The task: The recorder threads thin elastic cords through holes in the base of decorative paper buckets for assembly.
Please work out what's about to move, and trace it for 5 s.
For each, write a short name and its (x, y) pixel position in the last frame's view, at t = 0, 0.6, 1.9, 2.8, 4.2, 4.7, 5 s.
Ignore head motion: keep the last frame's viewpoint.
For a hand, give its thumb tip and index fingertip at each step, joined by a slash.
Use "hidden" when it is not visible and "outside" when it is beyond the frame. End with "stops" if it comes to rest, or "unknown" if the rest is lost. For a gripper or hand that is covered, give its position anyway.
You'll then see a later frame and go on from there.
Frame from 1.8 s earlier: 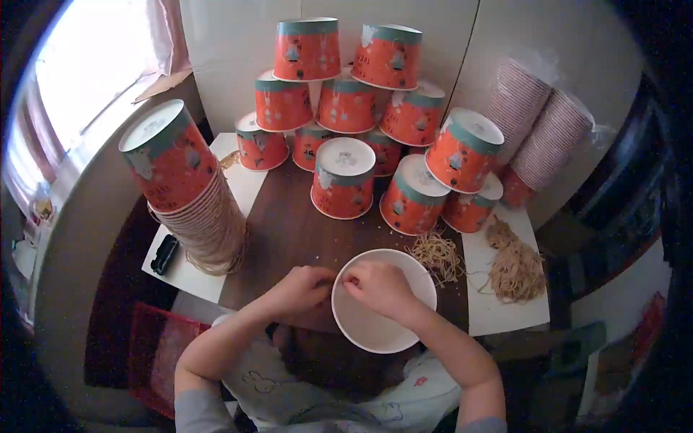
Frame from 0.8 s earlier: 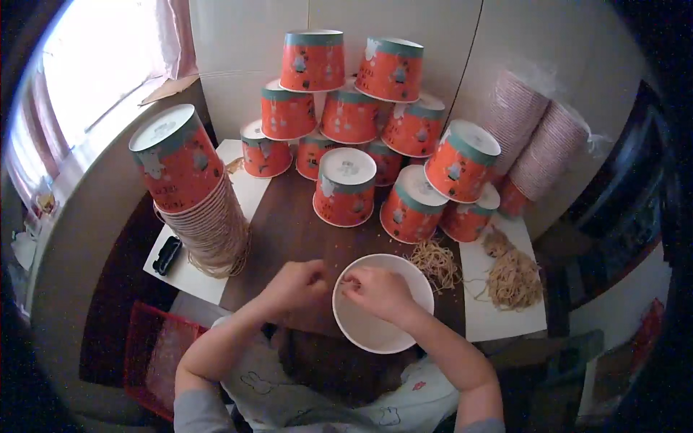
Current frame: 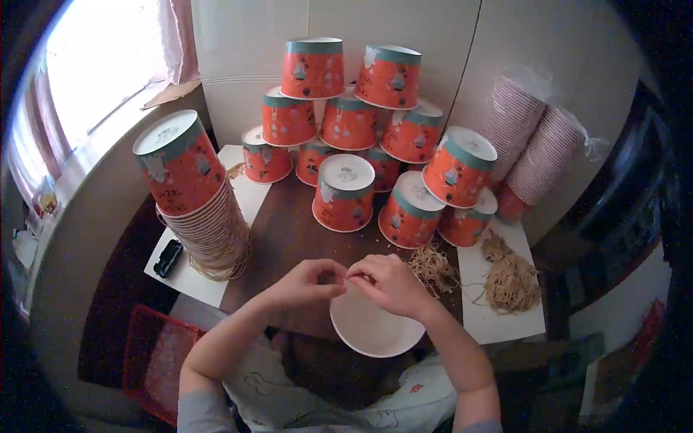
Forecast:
thin tan cord: (348, 277) (350, 276) (338, 284) (336, 289) (339, 284) stops
left hand: (343, 283)/(349, 279) (342, 286)/(344, 287) (336, 283)/(334, 269) (326, 295)/(327, 289) (332, 289)/(333, 282) (332, 287)/(333, 281) (336, 286)/(341, 290)
right hand: (358, 282)/(356, 275) (355, 285)/(352, 278) (341, 289)/(345, 274) (341, 286)/(349, 273) stops

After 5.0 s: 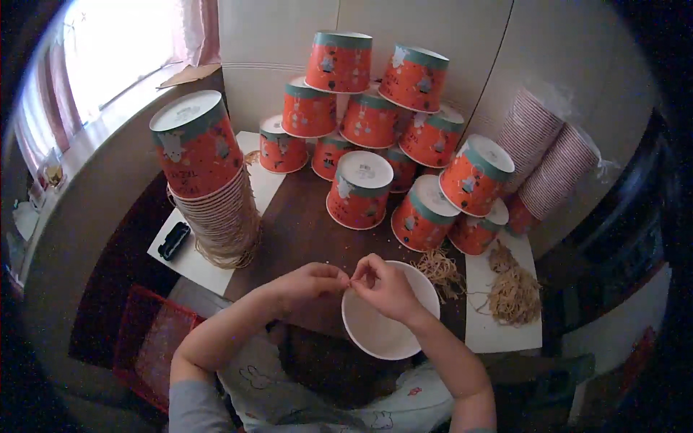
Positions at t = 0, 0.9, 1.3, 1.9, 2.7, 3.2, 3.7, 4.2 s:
orange paper bucket with white inside: (390, 311) (390, 311) (390, 311) (390, 311) (381, 307) (371, 304) (350, 282) (359, 282)
thin tan cord: (351, 281) (352, 279) (352, 276) (352, 276) (355, 270) (358, 259) (410, 247) (405, 282)
left hand: (346, 284)/(350, 288) (349, 285)/(348, 286) (345, 275)/(344, 276) (344, 278)/(343, 277) (340, 287)/(339, 281) (333, 282)/(332, 277) (322, 247)/(319, 242) (357, 277)/(356, 264)
right hand: (354, 282)/(361, 272) (355, 278)/(357, 274) (356, 279)/(359, 276) (355, 281)/(355, 280) (359, 261)/(368, 255) (379, 264)/(386, 246) (492, 254)/(489, 248) (431, 244)/(427, 239)

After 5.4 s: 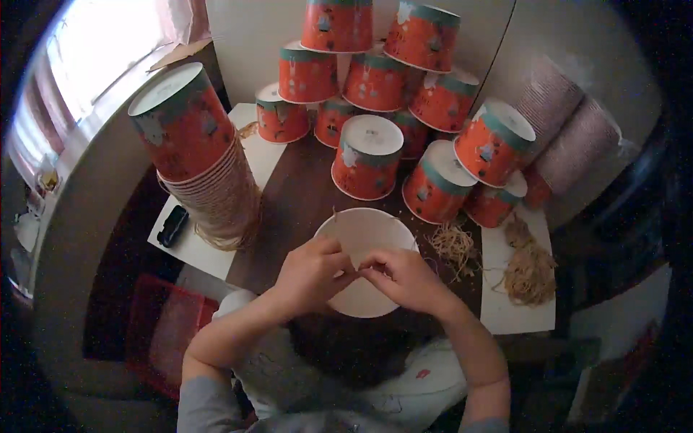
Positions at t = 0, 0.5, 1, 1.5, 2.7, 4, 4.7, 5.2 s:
orange paper bucket with white inside: (365, 262) (367, 260) (387, 242) (397, 252) (391, 253) (405, 241) stops
thin tan cord: (360, 271) (386, 277) (412, 281) (406, 295) (398, 304) (373, 280) (379, 272) (380, 267)
left hand: (350, 277)/(347, 269) (329, 306)/(332, 297) (337, 299)/(339, 294) (338, 296)/(343, 288) (330, 284)/(336, 274) (358, 289)/(360, 282) (375, 273)/(377, 265) (377, 276)/(374, 276)
right hand: (363, 277)/(361, 264) (381, 278)/(384, 272) (399, 287)/(400, 280) (408, 298)/(411, 292) (403, 315)/(397, 306) (384, 283)/(383, 267) (386, 276)/(389, 258) (396, 275)/(390, 265)

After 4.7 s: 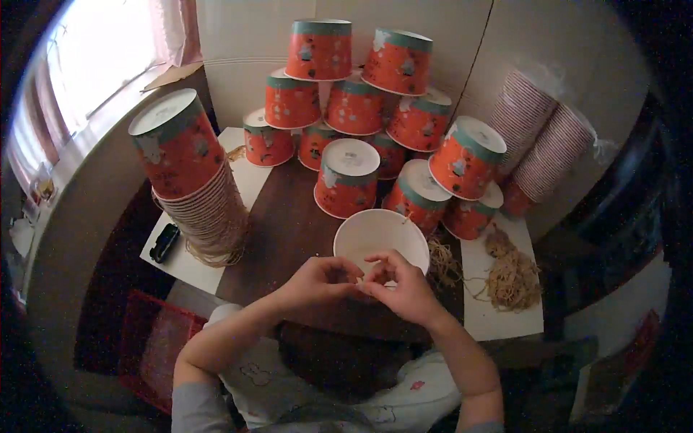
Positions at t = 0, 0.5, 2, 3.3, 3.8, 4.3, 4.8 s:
left hand: (355, 283)/(358, 276) (358, 285)/(356, 286) (351, 280)/(344, 271) (335, 281)/(341, 272) (344, 285)/(350, 269) (344, 275)/(344, 263) (342, 276)/(342, 265)
right hand: (367, 285)/(369, 268) (377, 285)/(370, 275) (358, 285)/(358, 268) (357, 280)/(365, 268) (355, 279)/(363, 268) (358, 275)/(368, 265) (358, 274)/(367, 265)

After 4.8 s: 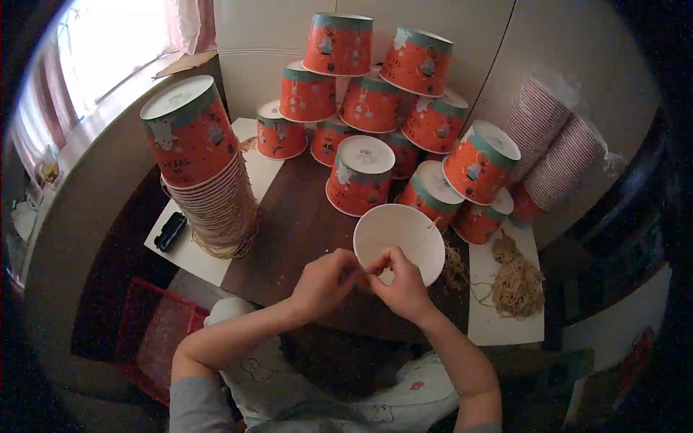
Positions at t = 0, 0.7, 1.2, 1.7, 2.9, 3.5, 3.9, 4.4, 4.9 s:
left hand: (353, 273)/(353, 263) (362, 277)/(359, 265) (362, 276)/(361, 261) (366, 279)/(366, 261) (360, 274)/(353, 254) (358, 271)/(353, 252) (358, 270)/(351, 254) (359, 280)/(361, 269) (357, 271)/(356, 268)

